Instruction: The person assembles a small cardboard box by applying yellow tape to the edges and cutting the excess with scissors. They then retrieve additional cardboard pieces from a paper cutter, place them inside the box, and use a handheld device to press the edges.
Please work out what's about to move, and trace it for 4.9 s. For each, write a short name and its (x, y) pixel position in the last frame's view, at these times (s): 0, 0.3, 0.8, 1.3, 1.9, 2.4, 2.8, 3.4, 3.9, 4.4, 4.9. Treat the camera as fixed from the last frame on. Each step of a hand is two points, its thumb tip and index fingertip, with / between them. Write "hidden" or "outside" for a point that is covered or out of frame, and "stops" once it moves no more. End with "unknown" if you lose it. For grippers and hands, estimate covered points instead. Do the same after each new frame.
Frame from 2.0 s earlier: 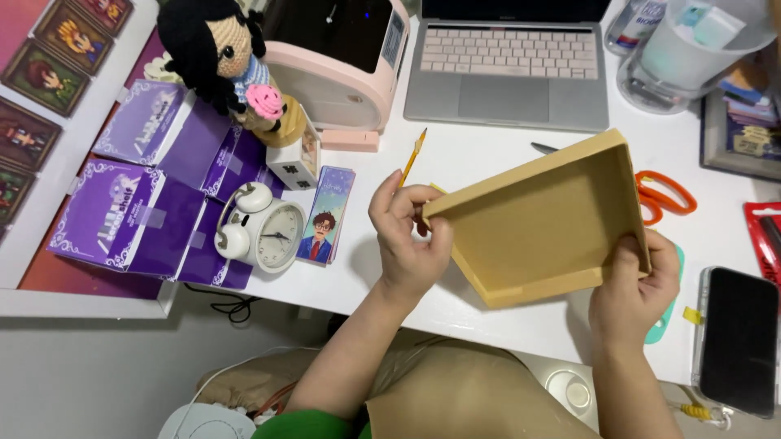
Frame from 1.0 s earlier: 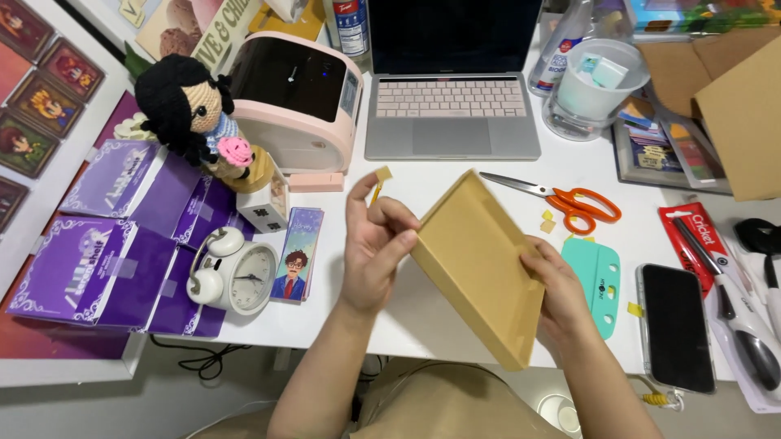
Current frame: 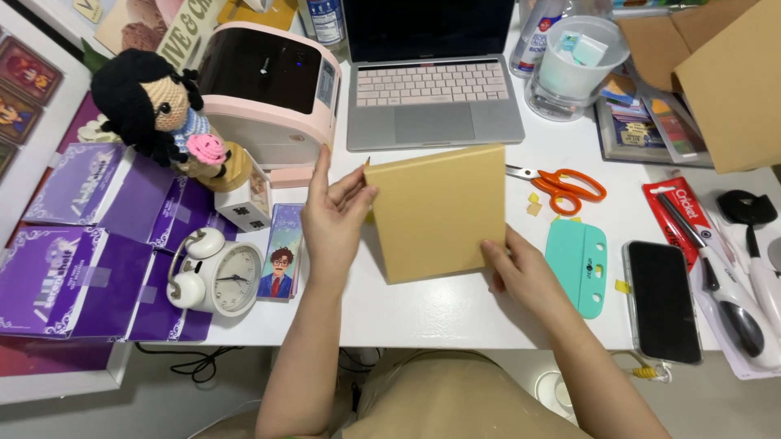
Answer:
shallow cardboard box lid: (439, 213) (405, 212) (399, 223) (399, 223) (399, 223) (399, 223) (407, 222) (405, 227) (443, 243) stops
teal craft punch: (577, 267) (577, 267) (577, 267) (577, 267) (577, 267) (577, 267) (577, 267) (577, 267) (578, 248) (650, 210) (631, 208)
bunch of yellow tape scraps: (533, 204) (533, 204) (533, 203) (526, 205) (526, 205) hidden hidden hidden hidden (574, 248) (563, 252)
left hand: (375, 193)/(320, 149) (357, 190)/(317, 158) (468, 212)/(466, 202) (517, 205)/(520, 198) (525, 209)/(530, 198) (397, 197)/(375, 161) (403, 239)/(354, 183) (373, 232)/(332, 178) (433, 244)/(424, 196) (604, 293)/(587, 232) (570, 262)/(584, 259)
right hand: (489, 243)/(490, 231) (452, 247)/(467, 224) (543, 209)/(544, 197) (537, 205)/(535, 199) (528, 204)/(532, 199) (528, 209)/(525, 205) (627, 269)/(626, 253) (618, 278)/(619, 259) (568, 262)/(587, 225) (645, 211)/(678, 191) (641, 217)/(652, 198)

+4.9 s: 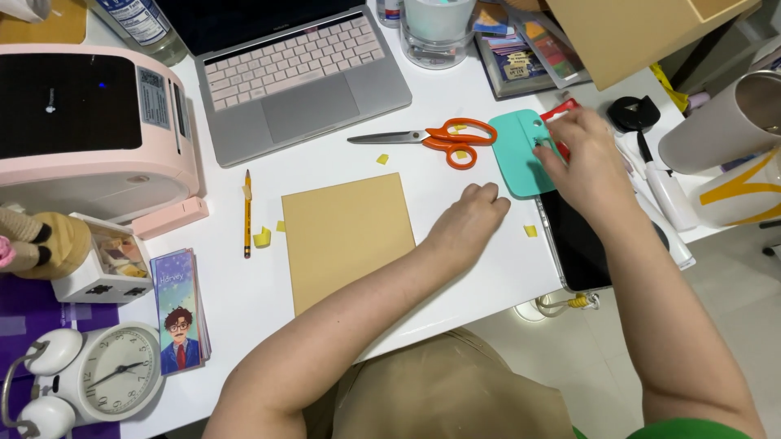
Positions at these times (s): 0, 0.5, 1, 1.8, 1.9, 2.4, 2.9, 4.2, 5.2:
orange-handled scissors: (431, 138) (431, 138) (422, 136) (443, 111) (441, 111) (439, 120) stops
bunch of yellow tape scraps: (480, 209) (472, 217) (463, 224) (463, 224) (465, 228) (441, 255) (470, 291) (234, 251) (204, 230)
left hand: (488, 220)/(500, 213) (484, 217)/(480, 226) (464, 198)/(466, 189) (470, 171)/(471, 145) (481, 199)/(472, 170) (458, 261)/(465, 250) (482, 303)/(490, 290) (203, 227)/(238, 220) (201, 248)/(196, 215)
right hand: (541, 153)/(547, 130) (524, 250)/(514, 239) (452, 155)/(464, 131) (479, 122)/(486, 105) (475, 122)/(480, 104) (396, 164)/(374, 160) (435, 169)/(427, 171) (443, 173)/(437, 168) (273, 211)/(266, 197)

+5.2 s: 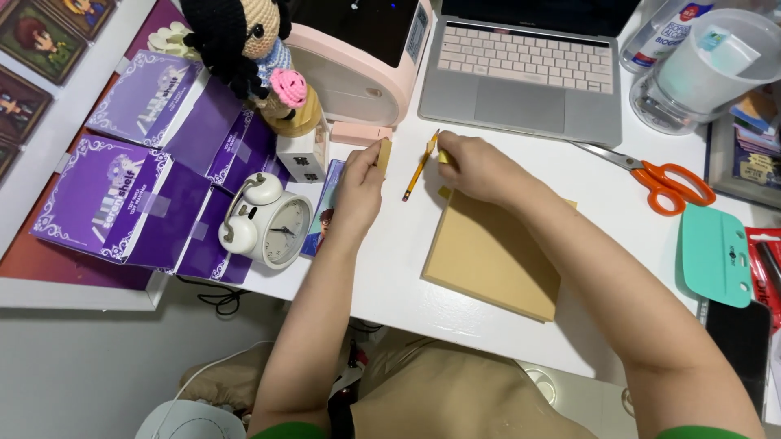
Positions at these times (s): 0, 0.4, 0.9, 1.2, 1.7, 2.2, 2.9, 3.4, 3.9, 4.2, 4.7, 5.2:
yellow pencil: (420, 167) (420, 167) (420, 167) (420, 167) (420, 167) (420, 167) (420, 167) (422, 167) (423, 167) (428, 168) (442, 157) (462, 177)
bunch of yellow tape scraps: (383, 155) (362, 174) (365, 168) (372, 156) (378, 174) hidden hidden hidden (390, 181) (391, 180) (415, 184) hidden
left hand: (375, 167)/(385, 139) (379, 166)/(384, 146) (349, 147)/(375, 133) (372, 170)/(378, 135) (367, 174)/(380, 148) (390, 175)/(408, 168) (452, 211)/(455, 205) (448, 219)/(440, 222) (409, 167)/(397, 174) (407, 172)/(397, 178) (428, 178)/(421, 179) (565, 310)/(590, 307)
right hand: (443, 171)/(440, 155) (457, 190)/(446, 177) (450, 194)/(446, 182) (449, 184)/(452, 170) (458, 160)/(449, 165) (449, 189)/(443, 179) (475, 177)/(479, 168) (394, 177)/(393, 173) (436, 157)/(433, 143) (443, 150)/(440, 145) (474, 122)/(459, 115) (563, 314)/(562, 283)

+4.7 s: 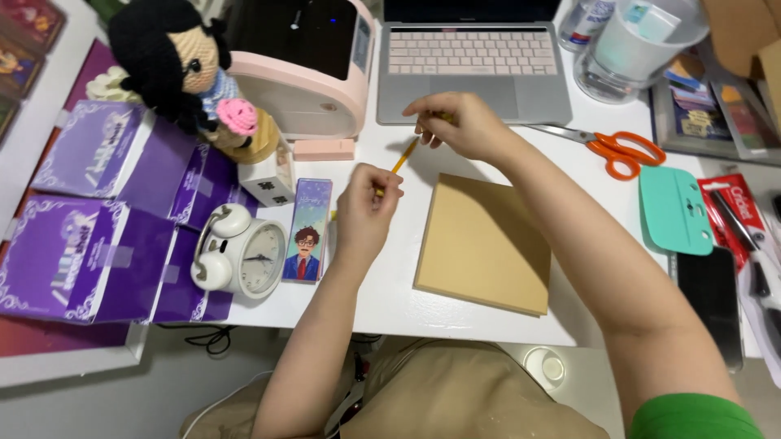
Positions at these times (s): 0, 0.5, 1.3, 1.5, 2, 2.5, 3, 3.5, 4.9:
yellow pencil: (402, 161) (419, 178) hidden hidden hidden hidden hidden hidden hidden
left hand: (391, 184)/(384, 186) (540, 291)/(562, 284) outside outside outside outside outside outside outside
right hand: (426, 123)/(411, 118) (538, 295)/(532, 265) outside outside outside outside outside outside outside

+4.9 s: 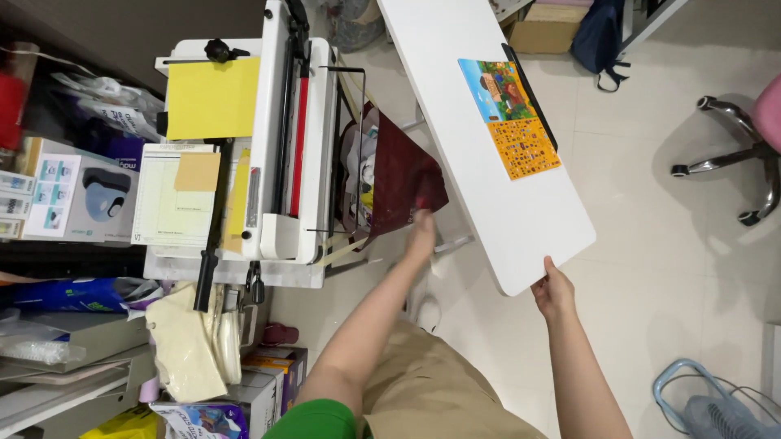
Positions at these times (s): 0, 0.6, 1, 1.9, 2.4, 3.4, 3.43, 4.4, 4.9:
white tilting rolling table: (494, 134) (521, 156) (526, 152) (460, 129) stops
tan cardboard strip: (236, 207) (236, 207) (236, 207) (236, 207) (236, 207) (223, 186) (215, 187) (268, 250) (257, 243)
stack of yellow and tan cardboard strips: (242, 195) (242, 195) (242, 195) (242, 195) (242, 195) (242, 195) (242, 195) (258, 197) (227, 198)
left hand: (432, 215)/(426, 210) (356, 218)/(360, 211) (366, 210)/(352, 197) (219, 269)/(223, 257) (180, 222)/(181, 209) (212, 206)/(209, 179) (207, 203)/(202, 179) (265, 199)/(239, 166) (208, 185)/(202, 179)
right hand: (550, 254)/(541, 261) (565, 263)/(553, 258) (567, 274)/(550, 274) (355, 218)/(363, 220) (315, 202)/(326, 199) (317, 231)/(315, 228) (316, 230)/(313, 227) (257, 251)/(268, 244) (246, 244)/(257, 233)

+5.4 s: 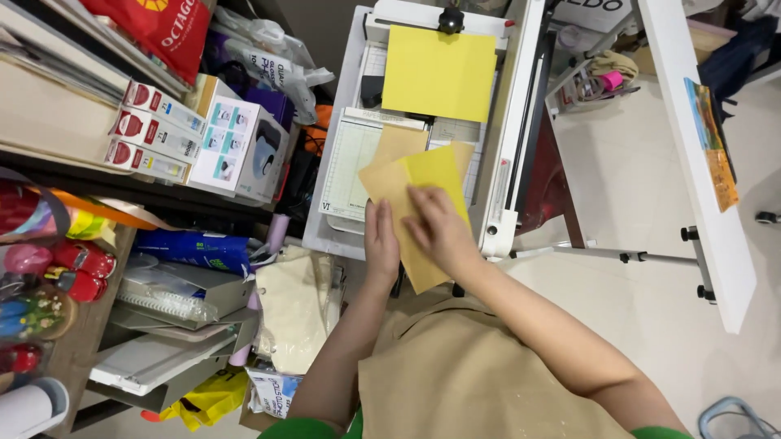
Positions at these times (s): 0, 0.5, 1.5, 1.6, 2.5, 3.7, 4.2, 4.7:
tan cardboard strip: (419, 238) (334, 211) (342, 201) (345, 202) (363, 197) (356, 203) (358, 224) (363, 233)
stack of yellow and tan cardboard strips: (421, 189) (345, 193) (356, 185) (358, 186) (380, 184) (368, 186) (364, 204) (351, 207)
small tan cardboard square: (400, 143) (400, 148) (398, 150) (398, 149) (370, 194) (359, 198) (351, 199) (355, 216)
tan cardboard rectangle: (461, 159) (461, 159) (461, 159) (461, 159) (457, 180) (416, 46) (406, 162) (418, 174)
large yellow and tan cardboard sheet: (439, 73) (439, 73) (439, 73) (439, 73) (439, 73) (431, 41) (454, 97) (486, 108)
left hand: (386, 198)/(379, 193) (322, 185)/(302, 176) (329, 188)/(306, 160) (331, 188)/(309, 158) (357, 175)/(348, 149) (349, 179)/(339, 169) (338, 180)/(315, 162) (330, 193)/(332, 187)
right hand: (407, 220)/(409, 188) (408, 160)/(434, 138) (409, 169)/(410, 150) (413, 160)/(414, 151) (458, 172)/(466, 147) (461, 90)/(459, 83) (462, 167)/(471, 138) (472, 181)/(486, 158)

